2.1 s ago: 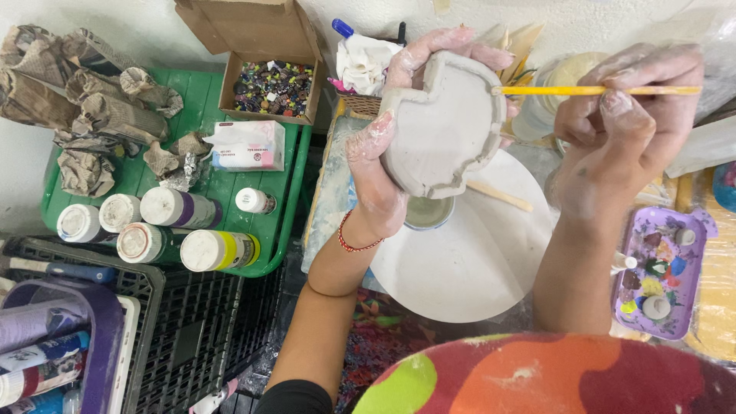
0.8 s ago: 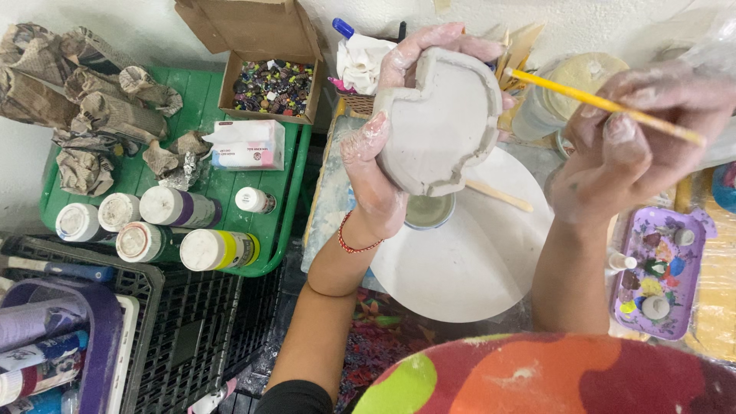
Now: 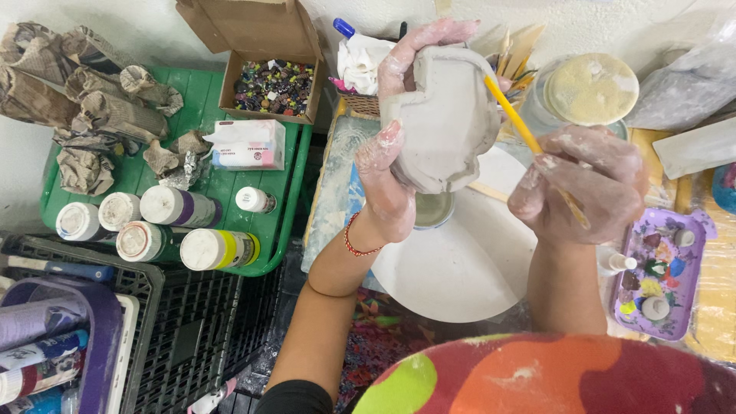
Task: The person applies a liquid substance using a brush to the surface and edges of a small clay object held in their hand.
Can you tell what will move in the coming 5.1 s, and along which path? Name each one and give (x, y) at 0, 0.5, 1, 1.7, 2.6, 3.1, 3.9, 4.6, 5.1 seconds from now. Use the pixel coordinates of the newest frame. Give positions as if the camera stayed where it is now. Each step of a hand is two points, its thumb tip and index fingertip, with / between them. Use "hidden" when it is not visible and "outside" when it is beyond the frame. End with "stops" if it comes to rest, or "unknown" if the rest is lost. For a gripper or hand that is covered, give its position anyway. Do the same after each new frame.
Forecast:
gray clay dish: (442, 120) (442, 120) (442, 119) (438, 117) (439, 115) (437, 116) (428, 94) (410, 122) (403, 128)
yellow paintbrush: (535, 147) (534, 147) (545, 153) (537, 146) (544, 147) (536, 141) (445, 198) (551, 154) (510, 167)
left hand: (393, 133)/(438, 43) (396, 131)/(441, 43) (394, 127)/(442, 49) (391, 125)/(439, 42) (391, 124)/(441, 41) (391, 123)/(439, 42) (418, 91)/(443, 36) (358, 150)/(394, 46) (356, 169)/(382, 53)
right hand: (532, 160)/(556, 160) (531, 158)/(557, 157) (541, 174)/(563, 162) (533, 161)/(561, 157) (549, 152)/(572, 150) (539, 149)/(568, 148) (448, 201)/(449, 190) (572, 170)/(574, 152) (511, 180)/(520, 169)

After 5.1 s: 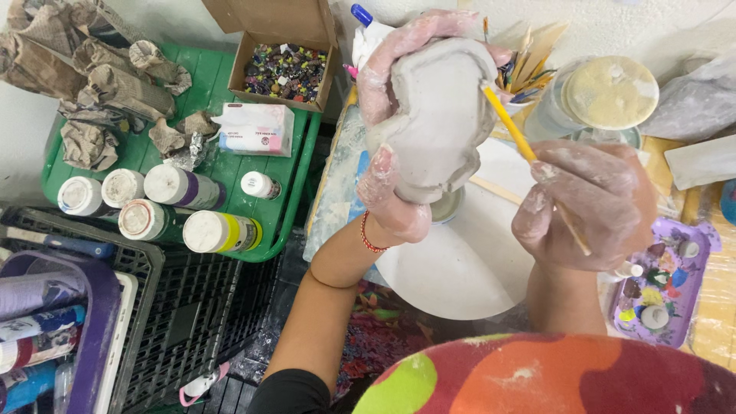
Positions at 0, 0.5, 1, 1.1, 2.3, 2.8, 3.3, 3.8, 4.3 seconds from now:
gray clay dish: (434, 118) (431, 121) (436, 121) (445, 121) (456, 121) (457, 121) (450, 119) stops
yellow paintbrush: (535, 164) (536, 168) (531, 160) (529, 146) (551, 158) (581, 139) (561, 141) (577, 154) (574, 124)
left hand: (384, 158)/(415, 38) (382, 164)/(415, 43) (394, 157)/(429, 52) (404, 159)/(441, 50) (420, 149)/(458, 43) (420, 150)/(458, 36) (413, 150)/(447, 49) (401, 147)/(433, 41) (406, 152)/(441, 44)
right hand: (535, 178)/(545, 167) (541, 180)/(549, 169) (534, 174)/(547, 165) (531, 168)/(554, 158) (569, 172)/(576, 153) (611, 153)/(637, 143) (581, 152)/(624, 147) (605, 159)/(640, 159) (601, 141)/(633, 132)

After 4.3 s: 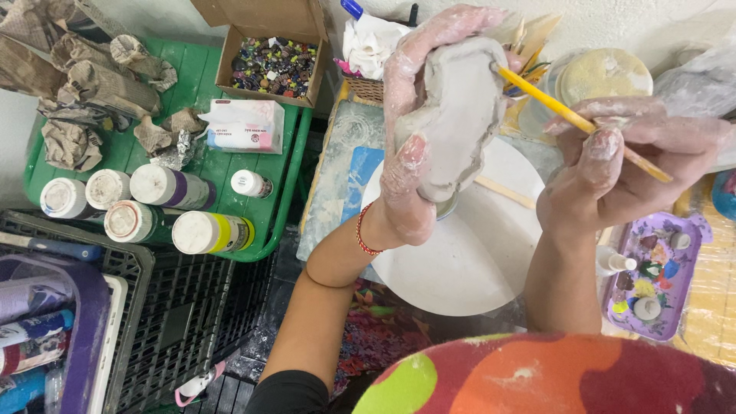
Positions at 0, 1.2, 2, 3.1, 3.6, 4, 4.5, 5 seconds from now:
gray clay dish: (455, 117) (451, 107) (449, 106) (450, 108) (434, 108) (421, 106) (423, 104) (435, 103)
yellow paintbrush: (581, 122) (566, 130) (587, 132) (545, 159) (515, 162) (516, 168) (569, 157) (541, 163)
left hand: (414, 151)/(449, 38) (418, 137)/(443, 38) (417, 134)/(441, 38) (445, 170)/(452, 38) (418, 167)/(417, 33) (404, 161)/(401, 27) (407, 163)/(407, 23) (429, 161)/(429, 41)
right hand: (608, 140)/(640, 131) (587, 140)/(624, 136) (624, 136)/(645, 126) (556, 173)/(616, 174) (516, 175)/(535, 167) (519, 178)/(552, 168) (589, 158)/(620, 148) (555, 163)/(590, 154)

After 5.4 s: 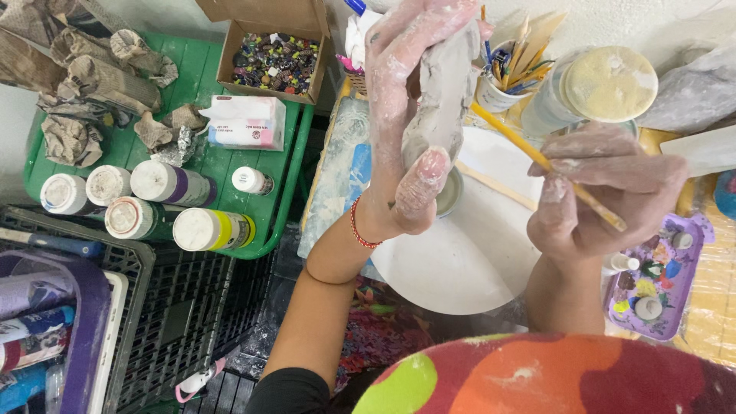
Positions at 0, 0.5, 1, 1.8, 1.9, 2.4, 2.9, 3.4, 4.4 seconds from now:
gray clay dish: (443, 101) (452, 105) (454, 110) (451, 128) (454, 132) (459, 131) (460, 131) (455, 128) (434, 124)
yellow paintbrush: (546, 164) (548, 146) (542, 164) (607, 140) (590, 151) (554, 182) (563, 169) (542, 188) (560, 131)
left hand: (442, 155)/(442, 37) (455, 155)/(455, 35) (462, 158)/(460, 34) (448, 202)/(488, 56) (448, 209)/(496, 64) (450, 210)/(501, 70) (453, 205)/(503, 65) (450, 206)/(497, 66) (394, 196)/(443, 58)
right hand: (559, 162)/(592, 154) (562, 154)/(597, 151) (547, 167)/(583, 158) (653, 128)/(669, 121) (639, 138)/(662, 128) (583, 176)/(618, 172) (591, 168)/(635, 154) (554, 193)/(594, 178) (601, 114)/(604, 122)

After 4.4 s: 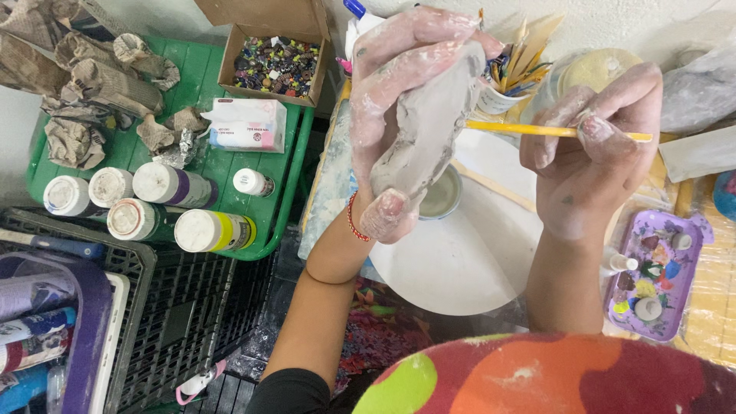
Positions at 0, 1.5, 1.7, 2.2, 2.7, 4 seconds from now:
gray clay dish: (429, 124) (414, 120) (413, 116) (405, 114) (426, 124) (446, 142)
yellow paintbrush: (555, 131) (570, 128) (558, 133) (577, 140) (547, 179) (540, 203)
left hand: (391, 195)/(438, 59) (357, 186)/(400, 69) (341, 177)/(391, 43) (335, 175)/(382, 29) (412, 207)/(434, 60) (442, 220)/(484, 88)
right hand: (594, 115)/(598, 123) (621, 115)/(619, 122) (607, 122)/(606, 122) (627, 130)/(644, 119) (582, 196)/(610, 178) (575, 202)/(600, 188)

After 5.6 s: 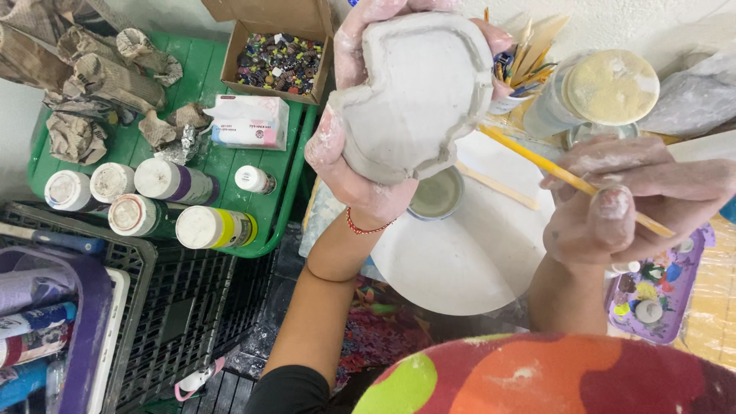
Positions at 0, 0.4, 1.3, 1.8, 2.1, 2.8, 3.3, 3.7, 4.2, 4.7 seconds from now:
gray clay dish: (414, 97) (415, 98) (427, 78) (420, 79) (422, 78) (426, 73) (416, 61) (425, 69) (416, 74) (408, 75)
yellow paintbrush: (573, 179) (565, 165) (594, 151) (576, 158) (582, 155) (567, 153) (465, 190) (466, 171) (561, 128) (532, 144)
left hand: (323, 126)/(395, 29) (332, 132)/(398, 25) (337, 50)/outside (329, 59)/outside (337, 57)/outside (342, 55)/outside (381, 65)/(409, 4) (395, 93)/(419, 1) (329, 67)/(413, 11) (317, 72)/outside
right hand: (617, 182)/(639, 168) (609, 169)/(612, 158) (647, 157)/(633, 139) (629, 156)/(615, 146) (635, 153)/(606, 158) (635, 144)/(620, 140) (464, 195)/(470, 187) (472, 176)/(471, 168) (577, 128)/(621, 128) (543, 145)/(591, 145)

